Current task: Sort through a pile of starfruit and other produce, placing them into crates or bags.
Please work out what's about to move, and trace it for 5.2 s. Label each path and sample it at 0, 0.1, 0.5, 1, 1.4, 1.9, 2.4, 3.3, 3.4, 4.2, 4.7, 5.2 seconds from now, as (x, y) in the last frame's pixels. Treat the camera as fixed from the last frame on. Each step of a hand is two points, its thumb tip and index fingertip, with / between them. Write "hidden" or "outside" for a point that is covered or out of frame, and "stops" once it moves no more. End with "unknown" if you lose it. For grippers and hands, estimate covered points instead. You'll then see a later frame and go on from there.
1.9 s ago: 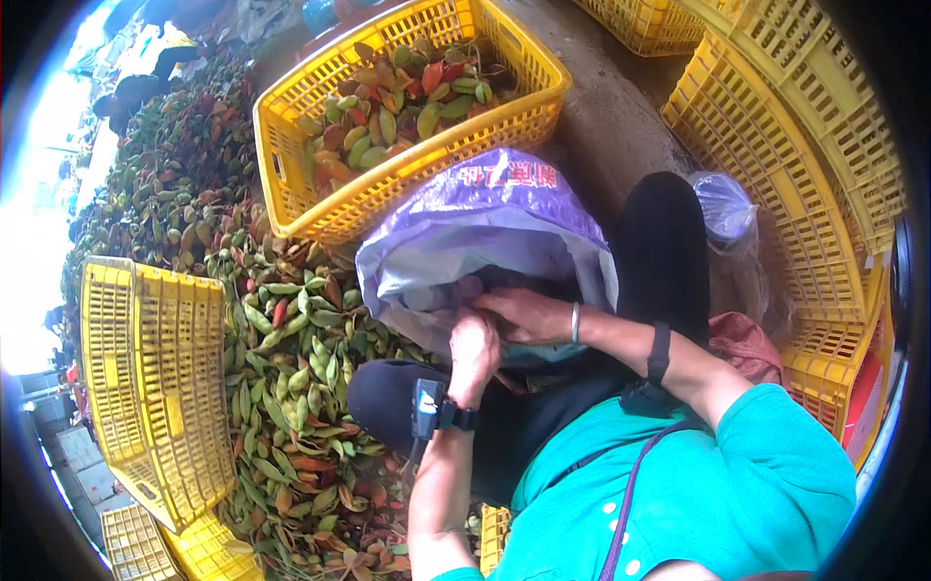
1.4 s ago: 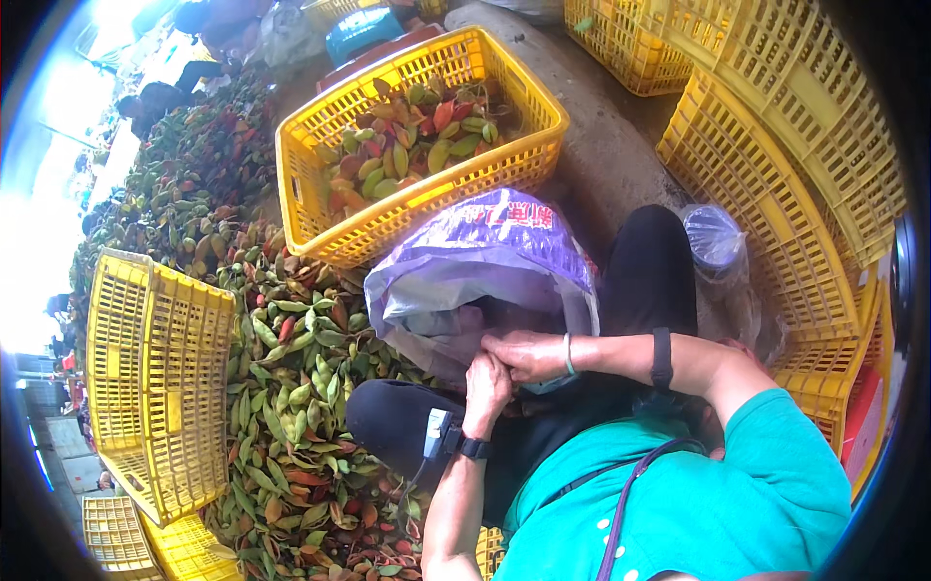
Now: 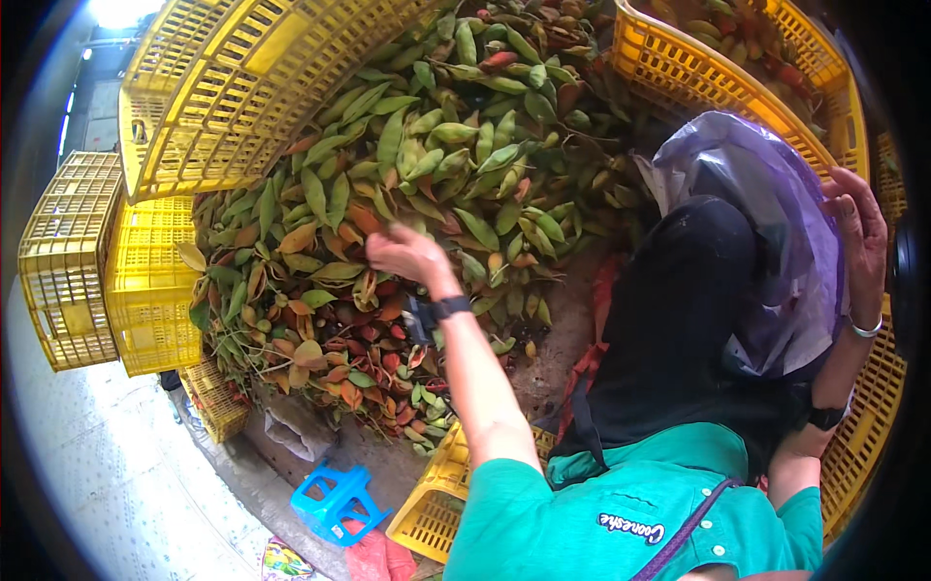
pair of orange pods with red interior: (364, 219) (358, 222) (397, 245) (722, 213) (829, 237) (827, 175) (807, 179) (778, 349) (766, 356) (721, 376) (725, 382) hidden
left hand: (395, 224)/(378, 236) (371, 221)/(359, 239) (387, 247)/(395, 234) (685, 236)/(686, 197) (820, 244)/(815, 238) (820, 181)/(806, 129) (787, 149)/(790, 140) (761, 263)/(787, 296) (758, 266)/(778, 306) (726, 293)/(710, 305) (734, 312)/(714, 317) (843, 159)/(836, 119)
right hand: (838, 195)/(830, 168) (830, 202)/(820, 174) (777, 223)/(764, 202) (736, 265)/(709, 212) (795, 235)/(785, 203) (761, 262)/(758, 254) (757, 287)/(757, 275) (799, 320)/(818, 274) (786, 329)/(808, 277) (729, 319)/(743, 289) (731, 304)/(732, 286) (751, 273)/(757, 250)

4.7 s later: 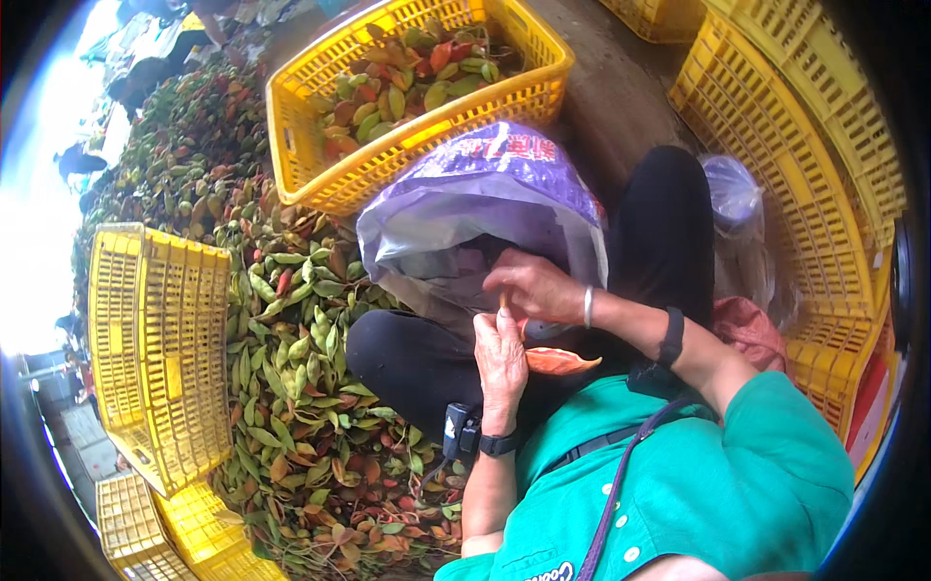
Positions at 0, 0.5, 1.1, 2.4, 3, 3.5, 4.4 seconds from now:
plump green pod: hidden hidden hidden (387, 440) (369, 347) (442, 288) hidden
small orange pod: hidden (470, 468) (470, 468) hidden (384, 431) (403, 415) (375, 446)
left hand: (503, 308)/(504, 321) (367, 178)/(343, 158) (439, 470)/(445, 468) (379, 454)/(392, 435) (384, 432)/(396, 411) (420, 408)/(425, 390) (398, 411)/(397, 398)
right hand: (507, 300)/(493, 289) (533, 242)/(525, 219) (549, 201)/(540, 177) (377, 458)/(381, 445) (398, 357)/(327, 336) (426, 305)/(417, 246) (390, 428)/(379, 410)

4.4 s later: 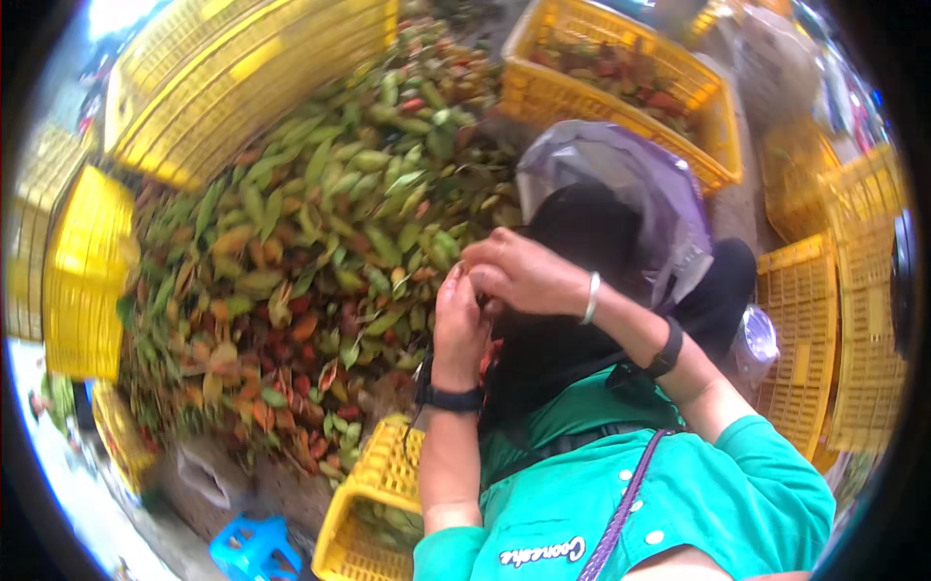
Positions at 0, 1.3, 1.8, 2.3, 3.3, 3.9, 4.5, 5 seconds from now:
green pod with yellow interior: hidden hidden hidden (380, 321) (602, 193) (668, 161) hidden hidden
left hand: (475, 269)/(483, 258) (542, 265)/(543, 255) (375, 342)/(369, 348) (382, 325)/(383, 333) (594, 186)/(577, 190) (655, 158)/(647, 156) (655, 124)/(642, 112) (357, 401)/(359, 401)
right hand: (475, 271)/(468, 251) (696, 78)/(679, 64) (500, 206)/(489, 211) (439, 278)/(437, 285) (603, 200)/(583, 195) (606, 225)/(602, 232) (596, 248)/(582, 229) (637, 247)/(636, 232)

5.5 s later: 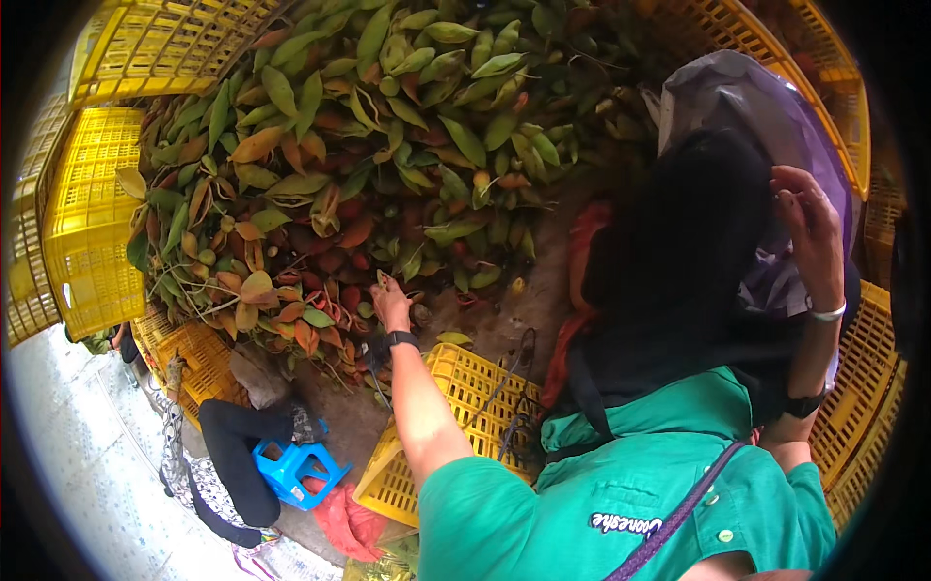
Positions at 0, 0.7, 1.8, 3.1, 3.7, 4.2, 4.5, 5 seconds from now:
small pale yellow pod: (384, 279) (729, 247) hidden hidden hidden hidden hidden hidden
handful of dark seeds: hidden hidden hidden (516, 239) (755, 212) hidden hidden hidden
left hand: (392, 273)/(387, 281) (736, 274)/(726, 247) (441, 287)/(443, 289) (494, 239)/(503, 214) (763, 247)/(764, 226) (418, 228)/(424, 233) (449, 248)/(444, 259) (459, 237)/(456, 245)
right hand: (784, 192)/(776, 171) (728, 269)/(741, 244) (827, 118)/(813, 96) (676, 178)/(638, 179) (788, 222)/(763, 195) (768, 213)/(748, 195) (780, 196)/(760, 183) (722, 231)/(705, 226)

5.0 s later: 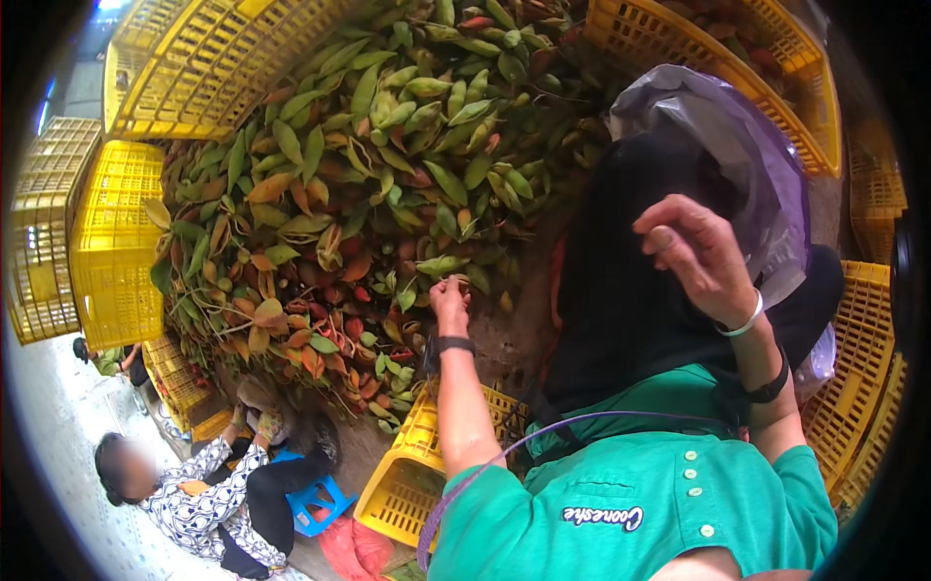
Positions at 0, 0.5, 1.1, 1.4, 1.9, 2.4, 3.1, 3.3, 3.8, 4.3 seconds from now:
small tan pod: (460, 282) (468, 268) (525, 258) (525, 244) (544, 295) hidden hidden hidden hidden hidden
pointed light green pod: hidden hidden hidden hidden hidden hidden (442, 288) (442, 288) (489, 264) (550, 251)
left hand: (454, 273)/(452, 280) (449, 264)/(459, 254) (532, 268)/(528, 255) (530, 268)/(531, 241) (533, 271)/(542, 250) (625, 280)/(620, 240) (467, 290)/(470, 291) (481, 286)/(471, 294) (480, 270)/(497, 254) (556, 273)/(548, 241)
right hand: (657, 232)/(643, 231) (486, 286)/(482, 254) (543, 288)/(534, 259) (547, 282)/(538, 253) (568, 277)/(532, 256) (624, 329)/(633, 296) (735, 161)/(718, 144) (689, 166)/(673, 150) (573, 226)/(559, 221) (554, 276)/(538, 218)

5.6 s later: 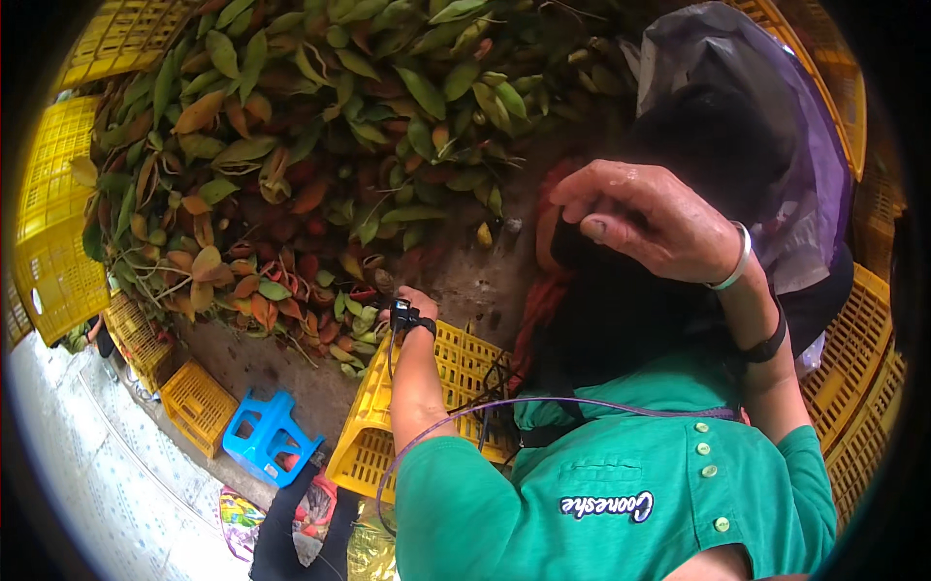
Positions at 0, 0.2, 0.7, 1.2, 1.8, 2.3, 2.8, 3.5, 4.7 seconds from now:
split yellow pod: hidden hidden (517, 212) (735, 245) (774, 259) (861, 176) hidden hidden hidden
small green pod: hidden hidden hidden hidden hidden hidden hidden (784, 186) (746, 196)
left hand: (429, 301)/(400, 292) (416, 300)/(410, 295) (497, 195)/(514, 216) (753, 249)/(706, 247) (768, 275)/(754, 226) (768, 205)/(744, 159) (463, 188)/(450, 175) (760, 199)/(761, 169) (764, 191)/(734, 193)
right hand: (589, 224)/(572, 203) (583, 226)/(565, 205) (561, 250)/(535, 193) (711, 289)/(734, 231) (761, 221)/(770, 168) unknown

